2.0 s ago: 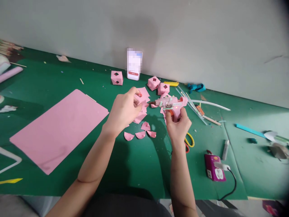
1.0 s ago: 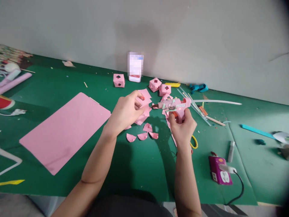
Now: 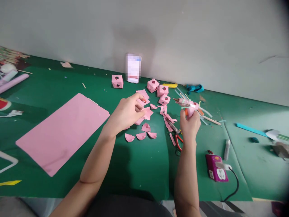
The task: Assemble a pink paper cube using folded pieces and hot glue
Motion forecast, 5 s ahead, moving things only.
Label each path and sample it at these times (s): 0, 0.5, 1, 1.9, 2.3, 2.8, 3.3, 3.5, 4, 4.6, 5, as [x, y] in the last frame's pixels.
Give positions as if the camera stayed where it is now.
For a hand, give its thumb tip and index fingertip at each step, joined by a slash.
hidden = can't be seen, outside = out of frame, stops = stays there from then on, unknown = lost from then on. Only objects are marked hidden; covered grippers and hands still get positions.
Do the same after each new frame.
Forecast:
pink hot glue gun: [189, 107] [187, 118] stops
folded pink paper piece: [147, 113] [150, 115] [154, 119] [152, 118] [154, 119] [155, 118] [154, 119] [155, 119] [154, 118] [153, 114] [154, 117]
left hand: [146, 111]/[146, 104] [149, 113]/[150, 105] [153, 116]/[154, 106] [150, 116]/[154, 105] [151, 117]/[154, 106] [153, 115]/[154, 106] [155, 118]/[156, 108] [155, 118]/[157, 108] [155, 116]/[156, 107] [152, 112]/[153, 103] [155, 115]/[155, 106]
right hand: [182, 112]/[186, 116] [183, 118]/[193, 120] [158, 119]/[157, 120] [154, 117]/[154, 124] [154, 118]/[155, 124] [157, 115]/[155, 122] [156, 118]/[158, 126] [157, 118]/[159, 126] [156, 117]/[157, 125] [155, 116]/[153, 119] [155, 117]/[155, 124]

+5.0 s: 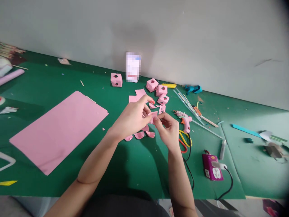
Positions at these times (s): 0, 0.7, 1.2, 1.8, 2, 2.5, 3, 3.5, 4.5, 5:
pink hot glue gun: [185, 119] [185, 119] [185, 119] [185, 119] [185, 119] [185, 119] [192, 111] [179, 107] stops
folded pink paper piece: [153, 116] [152, 117] [153, 110] [155, 110] [155, 111] [152, 108] [145, 104] stops
left hand: [154, 114]/[154, 106] [152, 115]/[154, 105] [151, 107]/[154, 95] [153, 109]/[153, 95] [151, 109]/[154, 94] [147, 107]/[150, 93] [141, 103]/[143, 93] [139, 103]/[139, 92] [140, 104]/[142, 95] [140, 104]/[142, 95]
right hand: [154, 116]/[153, 123] [153, 116]/[155, 123] [154, 113]/[152, 118] [159, 111]/[157, 114] [158, 113]/[157, 116] [183, 114]/[183, 119] [182, 117]/[190, 116] [171, 115]/[175, 116] stops

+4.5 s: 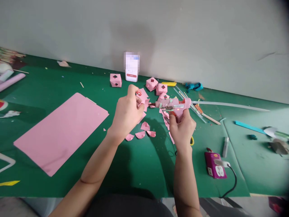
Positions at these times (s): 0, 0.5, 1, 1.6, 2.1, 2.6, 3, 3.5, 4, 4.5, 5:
pink hot glue gun: [176, 106] [176, 106] [176, 106] [175, 106] [175, 107] [176, 107] [174, 107] [176, 107] [189, 111] [190, 120] [190, 120]
folded pink paper piece: [145, 104] [145, 103] [145, 103] [145, 105] [145, 104] [145, 105] [145, 104] [146, 105] [149, 108] [157, 117] [157, 116]
left hand: [140, 104]/[141, 95] [140, 104]/[141, 94] [139, 104]/[141, 94] [140, 104]/[141, 95] [141, 104]/[140, 93] [141, 104]/[140, 94] [140, 104]/[140, 94] [141, 105]/[141, 95] [143, 107]/[143, 99] [154, 114]/[153, 106] [157, 114]/[153, 106]
right hand: [172, 114]/[174, 114] [172, 114]/[175, 115] [172, 114]/[177, 118] [170, 114]/[177, 118] [169, 113]/[178, 119] [169, 113]/[178, 119] [168, 114]/[177, 120] [169, 113]/[178, 119] [184, 115]/[187, 117] [170, 114]/[168, 115] [162, 118]/[161, 118]

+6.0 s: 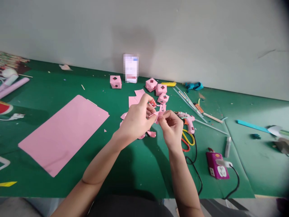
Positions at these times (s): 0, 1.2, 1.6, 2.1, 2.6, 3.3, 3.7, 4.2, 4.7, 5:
pink hot glue gun: [189, 119] [189, 119] [189, 119] [189, 119] [189, 119] [189, 119] [189, 117] [188, 108] [177, 107] [176, 107]
folded pink paper piece: [157, 116] [159, 112] [158, 112] [158, 112] [156, 113] [149, 106] [148, 105] [145, 103] stops
left hand: [155, 115]/[154, 106] [157, 110]/[155, 100] [157, 111]/[155, 100] [159, 110]/[155, 98] [157, 111]/[155, 100] [148, 104]/[146, 94] [146, 104]/[144, 93] [141, 101]/[140, 93] [144, 102]/[141, 94] [144, 102]/[141, 94]
right hand: [159, 115]/[161, 123] [157, 114]/[155, 120] [162, 113]/[159, 114] [162, 113]/[158, 115] [160, 113]/[159, 120] [190, 118]/[194, 124] unknown

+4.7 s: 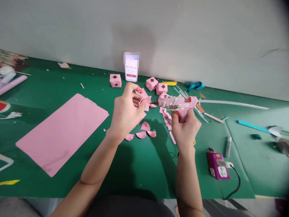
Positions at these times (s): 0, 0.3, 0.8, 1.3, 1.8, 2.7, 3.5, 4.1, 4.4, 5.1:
pink hot glue gun: [182, 105] [182, 105] [184, 105] [182, 105] [181, 105] [184, 105] [185, 105] [189, 119] [190, 121] [190, 121]
folded pink paper piece: [146, 102] [146, 102] [146, 103] [148, 103] [148, 104] [148, 104] [147, 104] [150, 106] [157, 114] [157, 116]
left hand: [144, 101]/[142, 92] [144, 101]/[142, 92] [144, 101]/[142, 92] [145, 103]/[143, 93] [146, 102]/[142, 92] [147, 103]/[144, 95] [145, 102]/[142, 94] [149, 104]/[145, 96] [159, 111]/[153, 103] [156, 113]/[154, 104]
right hand: [175, 113]/[181, 118] [176, 113]/[181, 118] [176, 113]/[181, 117] [174, 113]/[182, 119] [174, 113]/[183, 120] [175, 112]/[182, 118] [177, 112]/[184, 117] [185, 117]/[195, 120] [162, 115]/[159, 116] [160, 117]/[159, 119]

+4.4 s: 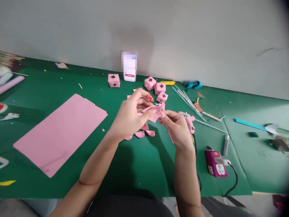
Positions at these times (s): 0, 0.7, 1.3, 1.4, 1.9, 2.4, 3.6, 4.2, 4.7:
left hand: [156, 110]/[150, 102] [154, 111]/[152, 103] [156, 112]/[155, 105] [156, 112]/[155, 104] [154, 110]/[155, 101] [156, 114]/[158, 105] [152, 110]/[155, 99] [153, 110]/[155, 100] [157, 113]/[159, 104]
right hand: [159, 114]/[157, 115] [158, 116]/[157, 117] [157, 113]/[159, 120] [158, 113]/[158, 119] [157, 112]/[158, 119] [159, 115]/[162, 122] [157, 111]/[158, 121] [158, 110]/[154, 117] [163, 114]/[163, 123]

